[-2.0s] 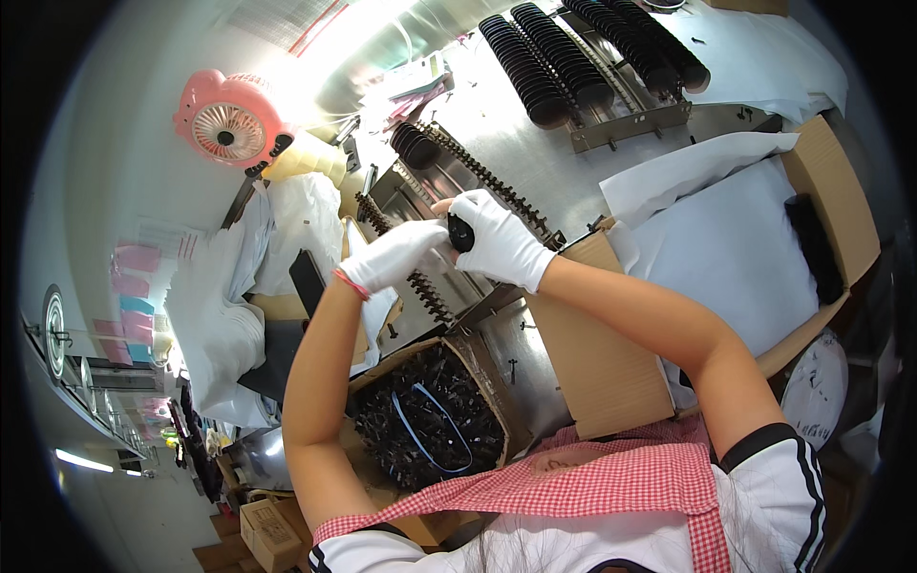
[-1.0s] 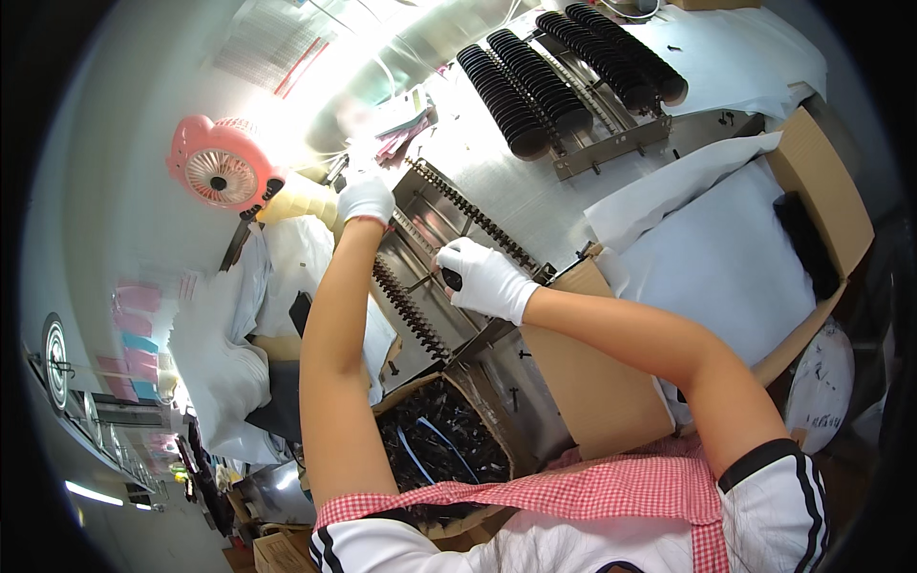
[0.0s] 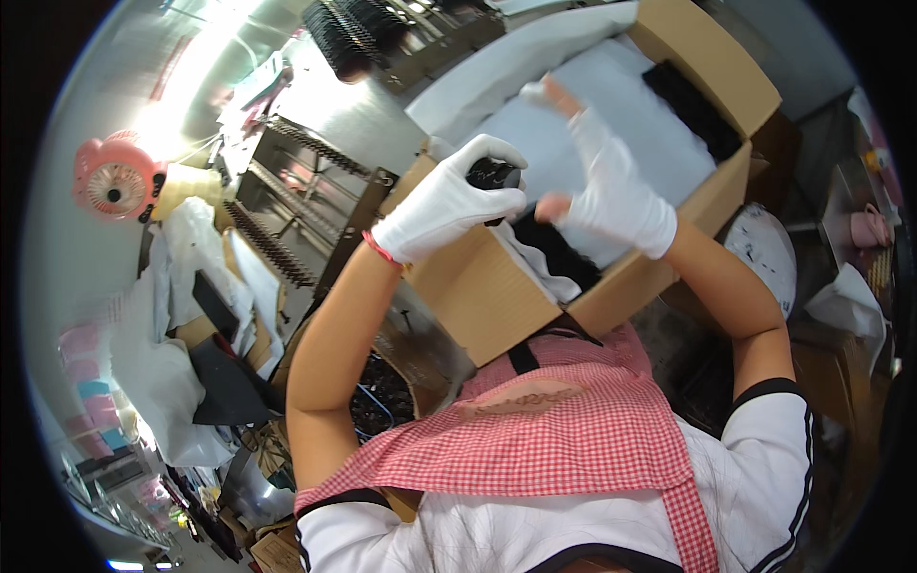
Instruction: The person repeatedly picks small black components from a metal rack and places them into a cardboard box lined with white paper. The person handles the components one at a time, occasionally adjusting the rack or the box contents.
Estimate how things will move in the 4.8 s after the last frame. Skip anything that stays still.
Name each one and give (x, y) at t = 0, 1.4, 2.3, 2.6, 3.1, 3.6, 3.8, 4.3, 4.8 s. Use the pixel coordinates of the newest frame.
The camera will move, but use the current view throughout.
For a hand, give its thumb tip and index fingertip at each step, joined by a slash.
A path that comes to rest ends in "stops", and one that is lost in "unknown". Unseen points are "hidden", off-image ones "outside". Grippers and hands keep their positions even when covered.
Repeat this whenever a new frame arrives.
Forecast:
metal slotted lens rack: (304, 208) (238, 218) (305, 430) (322, 433) (332, 410) (391, 312) (404, 279) (250, 82) hidden
left hand: (519, 199)/(520, 174) (316, 255)/(226, 311) (316, 451)/(256, 432) (339, 453)/(282, 428) (333, 459)/(284, 420) (377, 381)/(310, 316) (388, 356)/(320, 269) (255, 152)/(233, 78) (237, 274)/(243, 247)
right hand: (526, 205)/(542, 84) (218, 199)/(249, 190) (328, 101)/(325, 118) (288, 317)/(293, 305) outside (796, 35)/(777, 33) outside unknown

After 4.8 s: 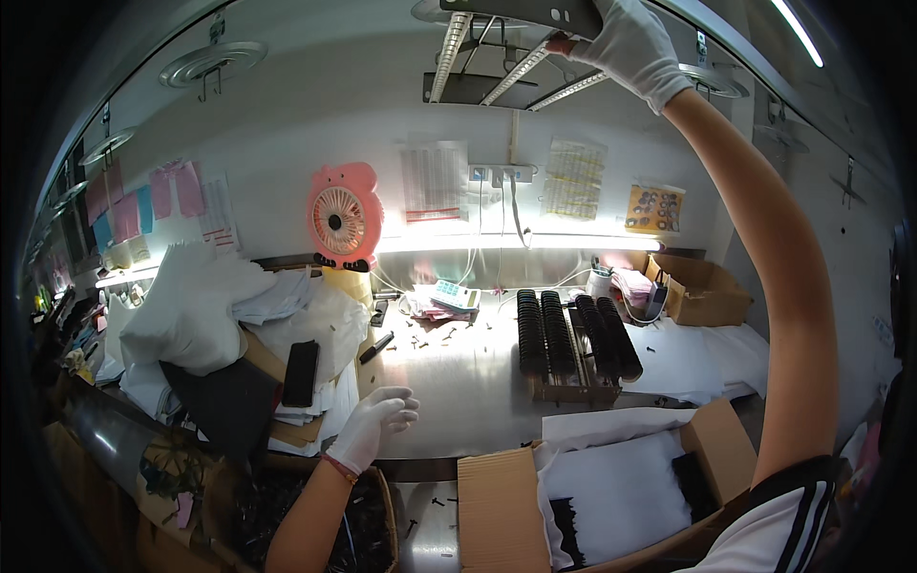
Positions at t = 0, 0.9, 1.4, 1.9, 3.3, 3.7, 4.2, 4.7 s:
metal rack with rows of dark lenses: (576, 347) (576, 347) (574, 350) (545, 357) (491, 369) stops
stack of dark lenses: hidden hidden (558, 362) (517, 377) (471, 367) (490, 412) (495, 419) (507, 426)
left hand: (397, 402)/(408, 393) (458, 439)/(461, 429) (532, 400)/(528, 389) (491, 412)/(488, 410) (498, 429)/(495, 420) (492, 409)/(493, 402) (505, 416)/(499, 414) (506, 430)/(506, 420)
right hand: (553, 36)/(585, 2) (517, 118)/(526, 48) (563, 376)/(574, 356) (512, 391)/(512, 363) (466, 382)/(460, 355) (482, 368)/(470, 349) (473, 351)/(488, 330) (468, 361)/(451, 339)

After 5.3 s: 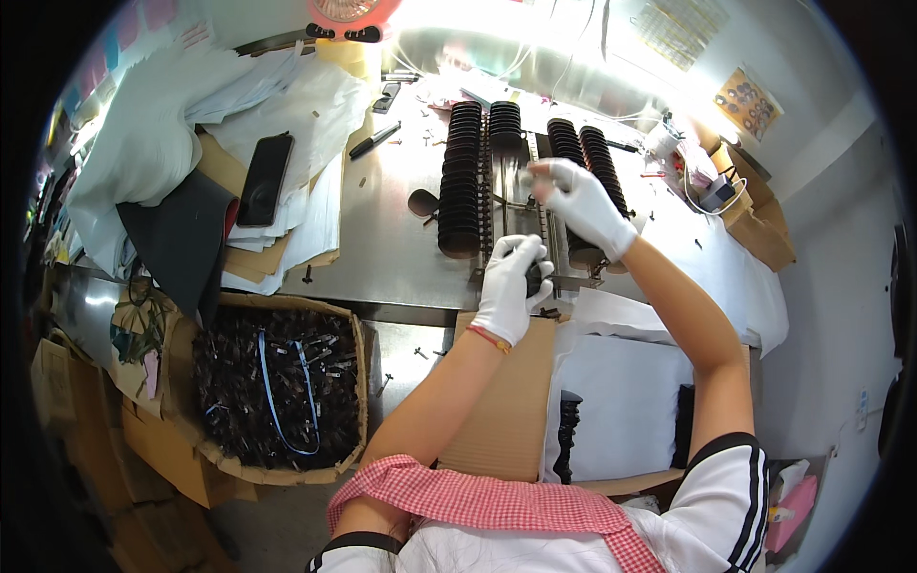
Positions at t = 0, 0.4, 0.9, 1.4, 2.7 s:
stack of dark lenses: (533, 278) (528, 278) (524, 272) (525, 270) (462, 219)
small stack of dark lenses: (504, 113) (504, 113) (504, 113) (504, 113) (523, 246)
left hand: (533, 238)/(529, 241) (536, 283)/(532, 274) (541, 275)/(539, 262) (538, 251)/(532, 243) (474, 238)/(466, 227)
right hand: (534, 195)/(531, 170) (494, 148)/(494, 120) (510, 144)/(492, 120) (526, 145)/(527, 135) (520, 253)/(501, 236)

